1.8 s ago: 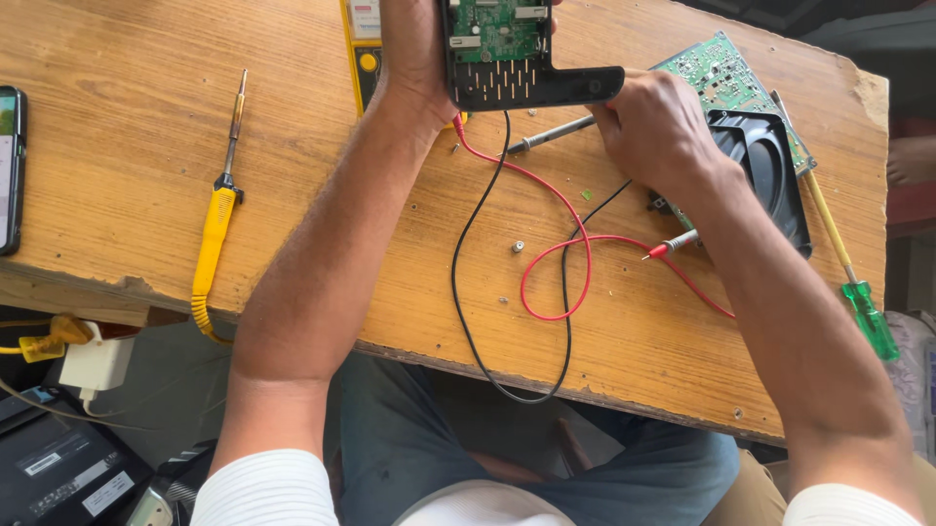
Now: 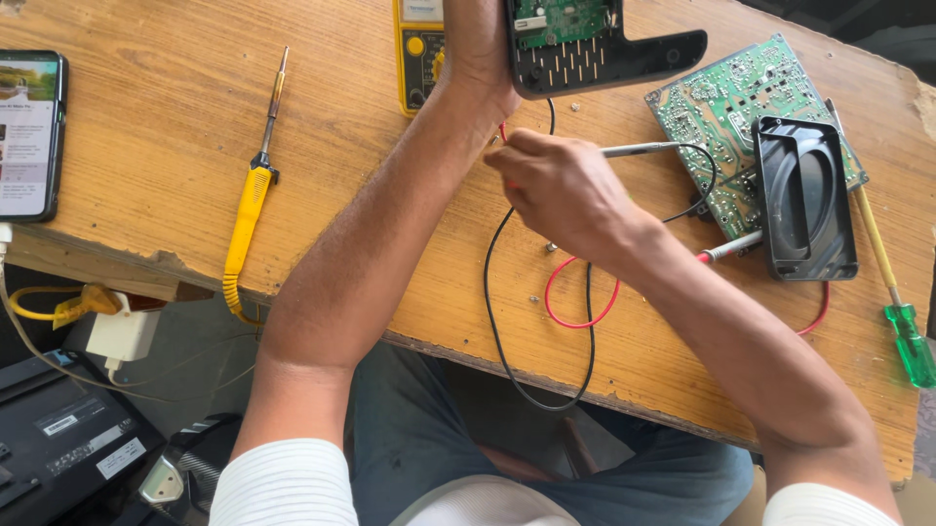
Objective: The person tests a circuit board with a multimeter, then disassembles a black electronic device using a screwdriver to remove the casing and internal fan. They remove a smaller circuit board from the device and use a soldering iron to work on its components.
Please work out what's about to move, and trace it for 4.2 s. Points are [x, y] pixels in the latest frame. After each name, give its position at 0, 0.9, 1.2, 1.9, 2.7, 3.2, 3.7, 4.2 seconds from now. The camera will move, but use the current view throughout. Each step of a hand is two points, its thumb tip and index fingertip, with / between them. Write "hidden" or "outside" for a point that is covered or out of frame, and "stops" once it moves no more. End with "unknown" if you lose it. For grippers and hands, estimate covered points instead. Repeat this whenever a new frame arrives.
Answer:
black vented plastic casing: hidden [574, 90] [560, 78] [663, 140] [679, 152] [679, 143] [655, 119] [643, 114]
small green circuit board: hidden [577, 51] [565, 41] [664, 130] [672, 154] [672, 144] [653, 115] [642, 108]
small red screwdriver: hidden hidden hidden [826, 213] outside [728, 218] [803, 224] [677, 208]
right hand: [513, 175]/[491, 161] [485, 159]/[478, 153] [510, 183]/[510, 178] [798, 211]/[800, 198] outside [698, 214]/[727, 193] [755, 212]/[779, 204] [704, 244]/[708, 212]

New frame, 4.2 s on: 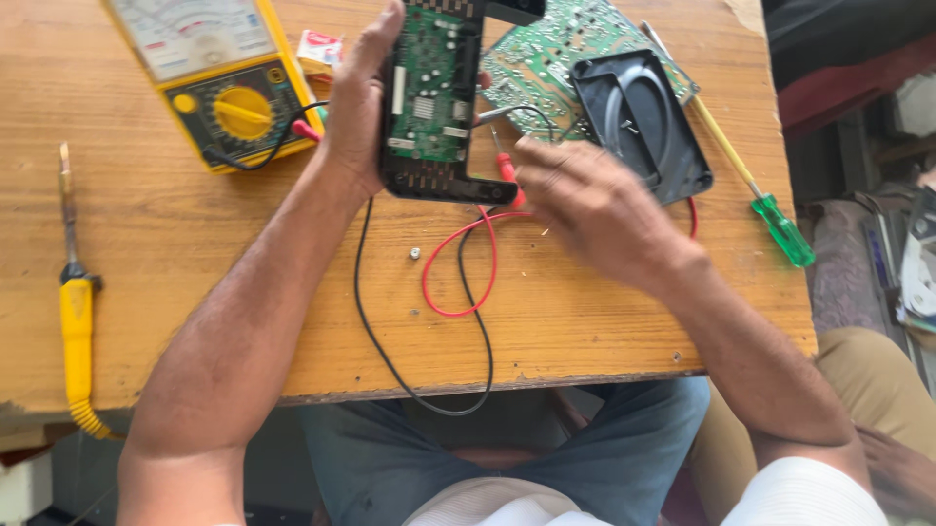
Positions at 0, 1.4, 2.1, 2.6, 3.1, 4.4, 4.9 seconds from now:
black vented plastic casing: [436, 91] [469, 103] [503, 153] [533, 201] stops
small green circuit board: [431, 85] [462, 107] [499, 154] [523, 198] stops
long screwdriver with green handle and yellow shaft: [731, 158] hidden outside [676, 17] [662, 22] outside outside
small red screwdriver: [507, 171] [489, 188] hidden hidden hidden hidden hidden
left hand: [393, 5]/[462, 29] [431, 29]/[498, 56] [481, 69]/[536, 97] [523, 113]/[567, 154] [525, 114]/[571, 151] [530, 117]/[572, 168] [529, 116]/[575, 161]

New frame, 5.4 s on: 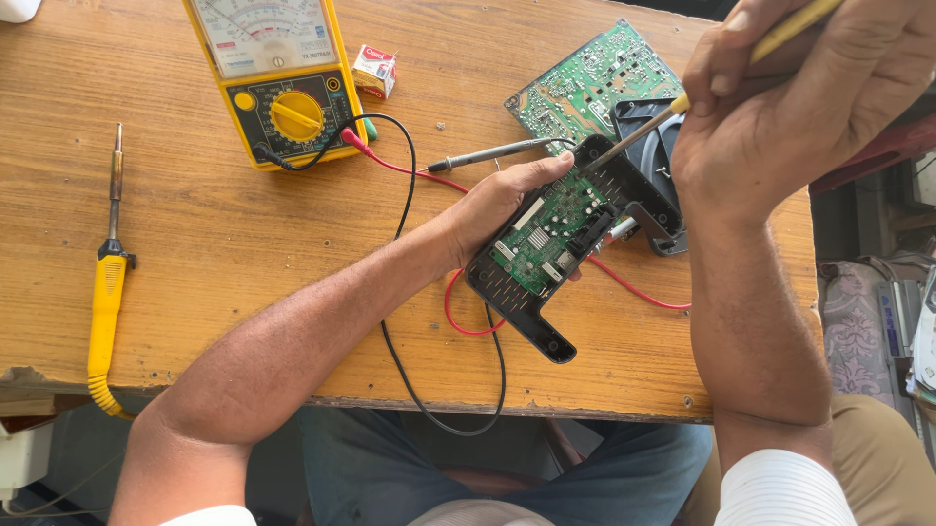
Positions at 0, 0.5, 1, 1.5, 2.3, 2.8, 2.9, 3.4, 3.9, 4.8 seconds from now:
black vented plastic casing: [562, 240] [560, 237] [529, 185] [624, 179] [631, 169] [628, 162] [629, 163] [625, 158] stops
small green circuit board: [554, 234] [553, 233] [526, 186] [619, 182] [626, 170] [624, 163] [624, 165] [620, 158] stops
long screwdriver with green handle and yellow shaft: [753, 54] [778, 75] [791, 70] [758, 77] [738, 68] [781, 91] [792, 97] [813, 99] [802, 102] [815, 109]
left hand: [565, 153]/[604, 199] [566, 153]/[593, 174] [520, 98]/[577, 137] [611, 92]/[670, 127] [625, 83]/[671, 122] [619, 74]/[678, 112] [619, 75]/[680, 110] [609, 68]/[663, 104] [610, 71]/[663, 106] [600, 64]/[657, 101]
right hand: [883, 5]/[829, 6] [931, 21]/[845, 52] outside/[885, 36] outside/[853, 17] outside/[796, 29] outside/[885, 71] outside/[894, 75] outside/[870, 84] outside/[867, 62] outside/[878, 34]

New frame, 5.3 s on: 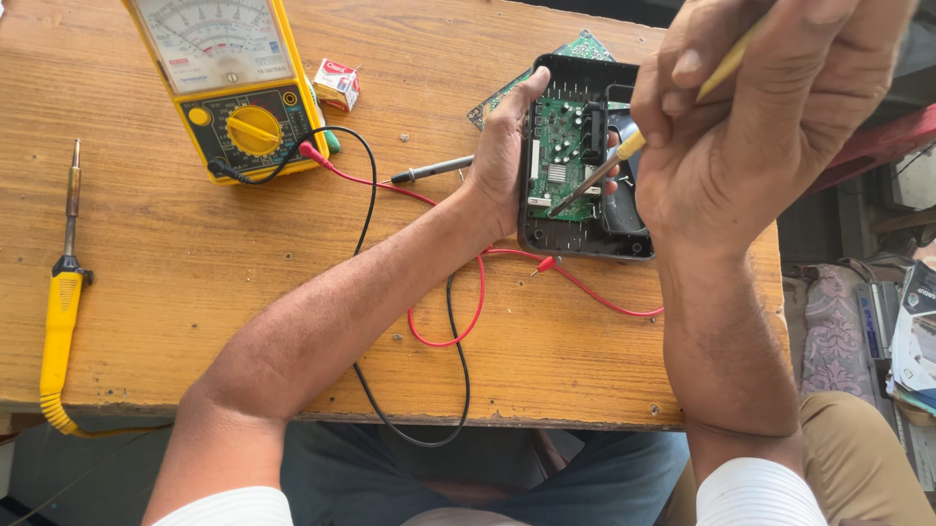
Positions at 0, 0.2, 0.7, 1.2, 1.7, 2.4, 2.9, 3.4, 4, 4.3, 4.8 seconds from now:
black vented plastic casing: [570, 158] [573, 163] [571, 160] [571, 158] [571, 158] [568, 164] [572, 176] [577, 180] [586, 191] [574, 169] [567, 159]
small green circuit board: [566, 159] [569, 164] [567, 161] [567, 160] [566, 161] [562, 166] [566, 180] [570, 183] [579, 191] [569, 171] [560, 167]
long screwdriver with green handle and yellow shaft: [702, 91] [693, 86] [690, 92] [696, 90] [715, 84] [739, 79] [707, 84] [707, 125] [706, 150] [750, 155] [750, 155]
left hand: [540, 69]/[602, 104] [542, 72]/[601, 110] [540, 72]/[605, 109] [541, 71]/[603, 109] [541, 72]/[600, 109] [555, 73]/[611, 107] [564, 89]/[612, 132] [572, 89]/[619, 132] [585, 95]/[622, 159] [557, 68]/[607, 129] [553, 82]/[576, 95]
right hand: [824, 21]/[759, 4] [811, 28]/[735, 12] [810, 36]/outside [820, 37]/outside [842, 20]/outside outside/[834, 11] outside/[784, 6] unknown

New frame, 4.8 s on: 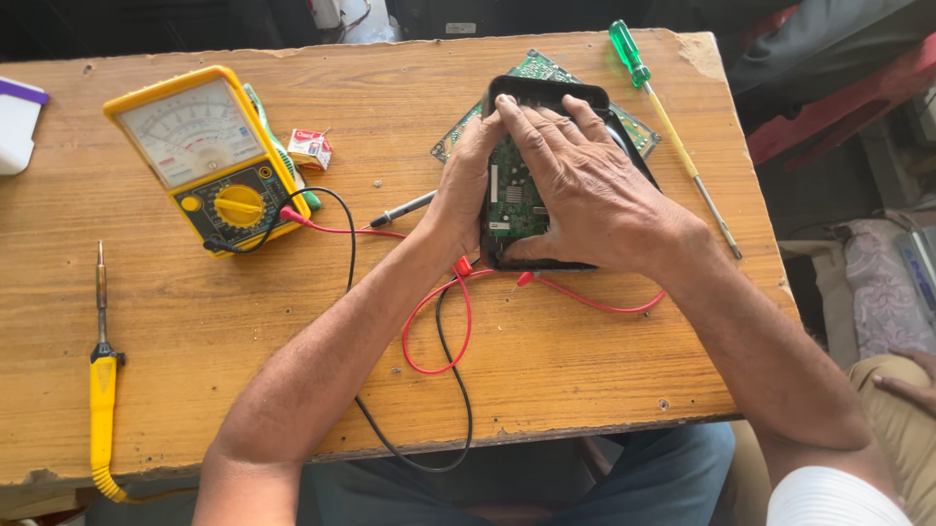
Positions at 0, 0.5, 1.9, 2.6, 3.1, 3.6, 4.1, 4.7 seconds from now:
black vented plastic casing: [529, 172] [538, 179] [507, 166] [428, 203] [450, 244] [454, 276] [442, 257] [442, 257]
small green circuit board: [519, 183] [528, 185] [535, 147] [601, 104] [620, 106] [627, 118] [579, 132] [484, 116]
left hand: [497, 106]/[526, 111] [506, 109]/[539, 110] [484, 88]/[548, 109] [449, 130]/[462, 152] [490, 173]/[496, 187] [499, 221]/[485, 224] [533, 160]/[545, 122] [414, 119]/[455, 120]
right hand: [508, 257]/[510, 91] [518, 250]/[521, 85] [508, 228]/[600, 57] [561, 160]/[614, 34] [652, 120]/[619, 51] [685, 115]/[622, 92] [555, 161]/[610, 81] [847, 67]/[734, 65]

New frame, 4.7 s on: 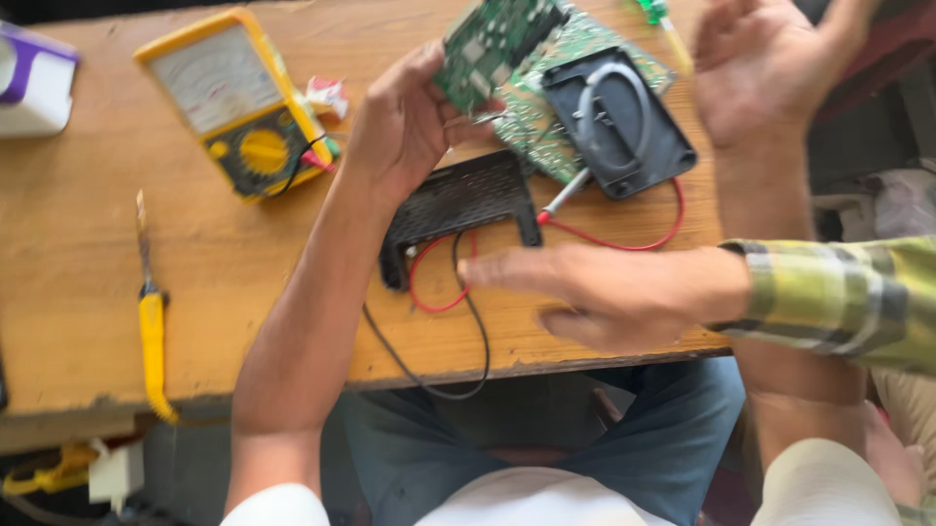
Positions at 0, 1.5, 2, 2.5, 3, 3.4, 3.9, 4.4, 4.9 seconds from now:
small green circuit board: [497, 44] [428, 52] [444, 78] [477, 61] [452, 32] [473, 66] [449, 53] [438, 40] [438, 42]
small cylindrical metal connector: [411, 251] hidden hidden hidden [454, 176] [483, 117] [487, 111] [496, 99] [501, 102]
left hand: [429, 48]/[469, 50] [356, 43]/[399, 56] [391, 57]/[416, 65] [421, 44]/[453, 48] [401, 53]/[425, 46] [434, 99]/[444, 67] [440, 102]/[405, 35] [454, 114]/[390, 32] [464, 123]/[390, 40]
right hand: outside [421, 255]/[424, 245] [417, 273]/[420, 254] [437, 269]/[420, 246] [461, 177]/[447, 164] [486, 130]/[477, 109] [494, 121]/[486, 102] [511, 103]/[501, 87] [516, 98]/[505, 87]

